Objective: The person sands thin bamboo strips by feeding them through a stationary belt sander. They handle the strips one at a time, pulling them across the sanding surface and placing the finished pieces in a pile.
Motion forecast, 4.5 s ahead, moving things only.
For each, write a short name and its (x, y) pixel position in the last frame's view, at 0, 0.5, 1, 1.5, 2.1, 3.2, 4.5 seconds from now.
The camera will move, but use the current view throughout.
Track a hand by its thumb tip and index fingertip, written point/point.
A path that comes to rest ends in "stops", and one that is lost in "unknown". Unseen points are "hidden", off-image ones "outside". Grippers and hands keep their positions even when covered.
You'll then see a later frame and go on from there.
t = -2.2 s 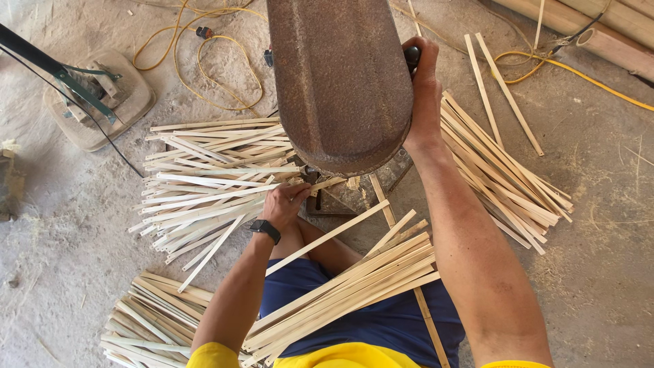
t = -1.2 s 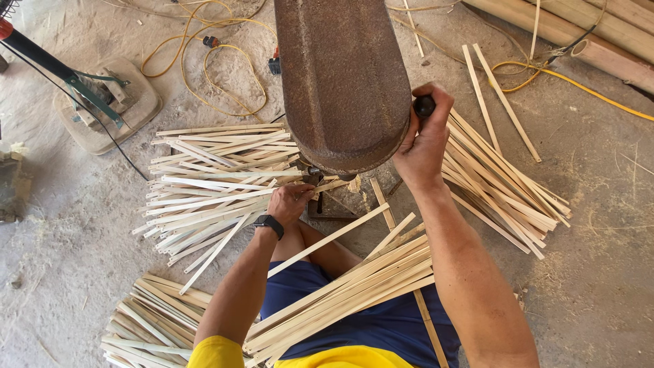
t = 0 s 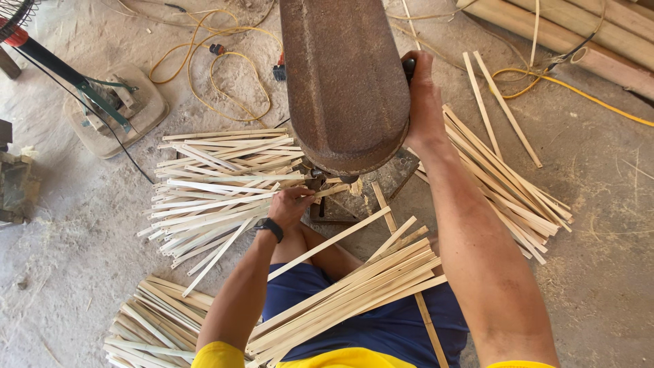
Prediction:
black-knobbed machine lever: (408, 67) (412, 66) (412, 65) (417, 72) (427, 121) (407, 66) (410, 65)
thin bamboo strip: (274, 208) (229, 217) (229, 217) (229, 217) (229, 217) (229, 217) hidden
thin bamboo strip: (326, 245) (309, 254) (269, 214) (273, 205) (273, 206) (274, 215) (231, 215)
bunch of bamboo strips: (345, 300) (345, 300) (345, 300) (345, 300) (345, 300) (345, 300) (330, 260)
left hand: (312, 197)/(312, 192) (356, 223)/(354, 213) (315, 196)/(316, 193) (324, 191)/(323, 186) (323, 191)/(323, 188) (322, 196)/(321, 193) (324, 220)/(337, 205)
right hand: (421, 54)/(392, 78) (431, 57)/(395, 72) (425, 59)/(394, 74) (399, 76)/(406, 74) (415, 116)/(424, 110) (422, 55)/(388, 73) (421, 66)/(394, 77)

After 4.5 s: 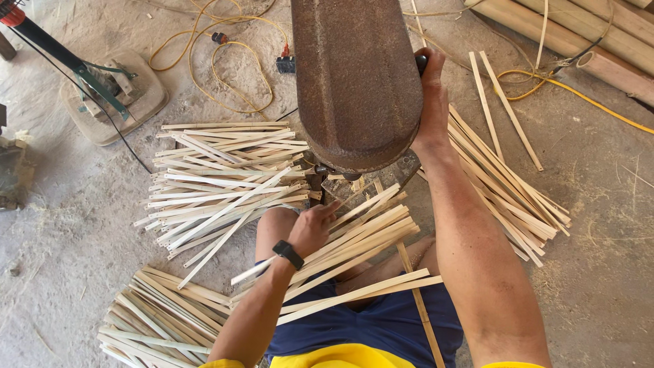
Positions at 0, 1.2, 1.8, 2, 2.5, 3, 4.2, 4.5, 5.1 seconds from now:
black-knobbed machine lever: (421, 62) (427, 70) (436, 96) (436, 111) (437, 124) (437, 139) (424, 59) stops
thin bamboo strip: (301, 241) (289, 212) (288, 212) (288, 213) (287, 213) (287, 213) hidden hidden hidden
thin bamboo strip: hidden hidden hidden hidden hidden hidden (295, 218) (280, 200) (273, 200)
left hand: (325, 215)/(339, 201) (320, 189)/(320, 185) (321, 187)/(317, 183) (320, 188)/(312, 187) (319, 189)/(313, 189) (319, 189)/(313, 188) (327, 217)/(328, 207) (304, 199)/(311, 193) (318, 191)/(317, 186)
right hand: (433, 64)/(404, 74) (395, 84)/(422, 68) (396, 98)/(430, 88) (392, 116)/(438, 98) (424, 119)/(433, 114) (423, 132)/(436, 126) (437, 62)/(402, 64) (438, 59)/(402, 65) (437, 61)/(405, 72)

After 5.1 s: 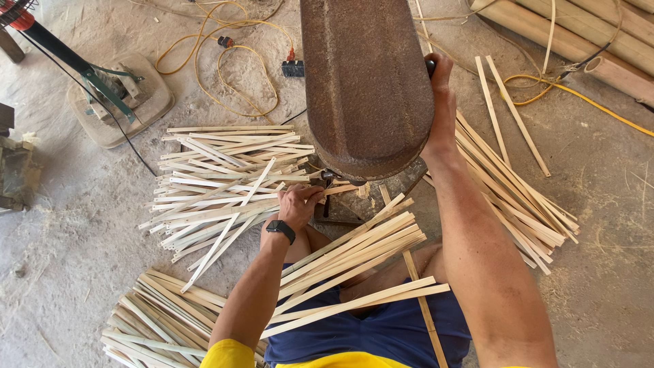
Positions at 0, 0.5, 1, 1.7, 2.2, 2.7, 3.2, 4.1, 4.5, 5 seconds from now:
black-knobbed machine lever: (429, 67) (443, 115) (444, 133) (437, 78) (433, 76) (433, 76) (437, 79) (441, 114) (443, 130) (444, 142)
thin bamboo strip: hidden hidden hidden hidden (326, 245) (284, 203) (278, 200) stops
left hand: (322, 194)/(321, 190) (322, 193)/(322, 189) (323, 193)/(322, 189) (324, 195)/(323, 190) (361, 225)/(359, 221) (314, 199)/(313, 196) (315, 192)/(313, 190) (328, 189)/(322, 189) stops
right hand: (444, 66)/(411, 77) (421, 112)/(441, 105) (428, 125)/(444, 121) (406, 91)/(430, 75) (409, 84)/(428, 68) (405, 88)/(430, 67) (411, 86)/(431, 73) (411, 119)/(440, 104) (427, 125)/(442, 119) (428, 130)/(445, 128)

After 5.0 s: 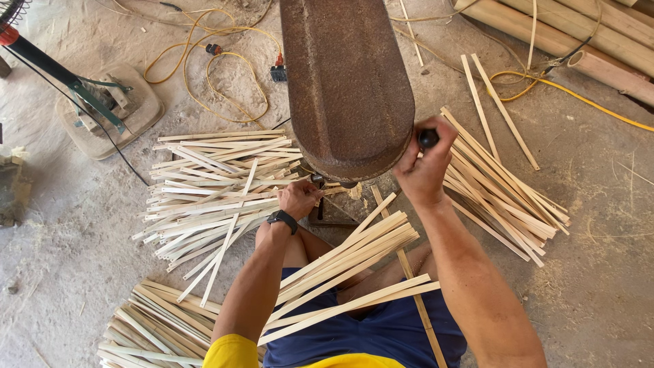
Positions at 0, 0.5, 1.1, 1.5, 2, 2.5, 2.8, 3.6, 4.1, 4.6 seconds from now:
black-knobbed machine lever: (427, 138) (403, 72) (408, 68) (409, 69) (410, 69) (415, 83) (422, 106) (425, 134) (406, 70) (409, 70)
thin bamboo strip: (270, 204) (248, 198) hidden hidden hidden hidden hidden hidden hidden hidden
thin bamboo strip: hidden hidden (333, 262) (313, 247) (271, 205) (271, 206) (271, 205) (271, 206) (225, 197) (226, 188)
bunch of bamboo strips: (332, 264) (332, 264) (343, 273) stops
left hand: (323, 192)/(316, 192) (290, 188)/(284, 183) (362, 250)/(362, 246) (348, 231)/(349, 225) (311, 195)/(308, 190) (312, 193)/(310, 190) (312, 192)/(310, 190) (312, 194)/(311, 192) (280, 183)/(272, 173) (345, 218)/(347, 221)
right hand: (411, 127)/(427, 124) (380, 93)/(401, 66) (392, 82)/(408, 59) (383, 88)/(410, 59) (386, 87)/(412, 57) (386, 93)/(408, 77) (392, 110)/(419, 94) (411, 123)/(424, 118) (382, 92)/(408, 61) (384, 89)/(413, 60)

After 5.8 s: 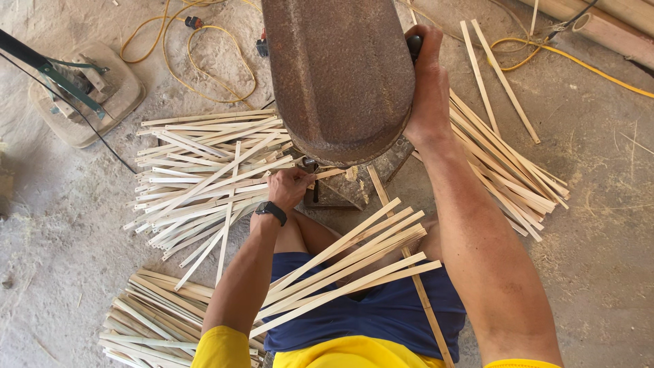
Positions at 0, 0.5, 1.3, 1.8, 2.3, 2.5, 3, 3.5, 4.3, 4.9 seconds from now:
black-knobbed machine lever: (414, 45) (422, 78) (425, 122) (411, 41) (414, 45) (415, 44) (410, 48) (410, 48) (421, 91) (425, 115)
thin bamboo strip: hidden hidden hidden hidden hidden (328, 249) (282, 207) (265, 192) stops
left hand: (314, 176)/(309, 178) (314, 174)/(308, 176) (314, 175)/(310, 178) (314, 175)/(308, 177) (310, 199)/(313, 193) (367, 228)/(366, 224) (325, 192)/(325, 187) (313, 178)/(311, 172) stops
right hand: (380, 68)/(411, 30) (377, 87)/(416, 70) (413, 110)/(425, 107) (384, 66)/(409, 32) (404, 46)/(403, 50) (425, 40)/(399, 50) (379, 67)/(407, 40) (378, 66)/(406, 42) (385, 91)/(419, 77) (411, 104)/(425, 100)

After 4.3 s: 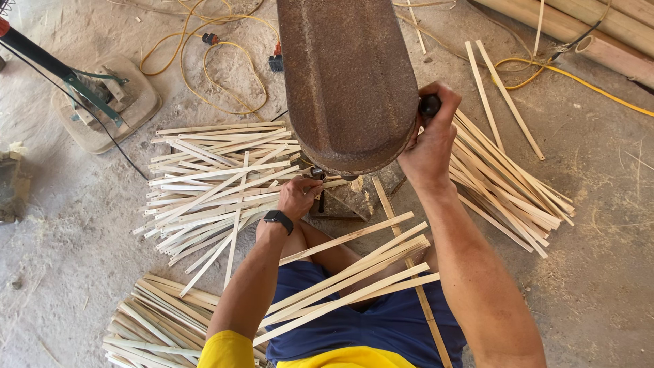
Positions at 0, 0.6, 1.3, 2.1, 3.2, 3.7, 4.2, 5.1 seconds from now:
black-knobbed machine lever: (429, 105) (433, 128) (417, 64) (422, 69) (428, 89) (428, 112) (430, 130) (420, 66)
thin bamboo strip: (326, 245) (326, 245) (326, 245) (294, 223) (273, 201) (272, 201) (272, 200) (239, 199)
left hand: (321, 187)/(321, 182) (322, 188)/(321, 182) (315, 188)/(316, 182) (334, 207)/(336, 203) (316, 186)/(315, 183) (315, 187)/(315, 184) (315, 187)/(314, 184) (301, 185)/(296, 177)
right hand: (394, 105)/(427, 93) (419, 117)/(433, 114) (388, 86)/(415, 54) (389, 85)/(418, 60) (390, 97)/(420, 78) (408, 109)/(427, 100) (416, 121)/(430, 116) (438, 61)/(403, 78)

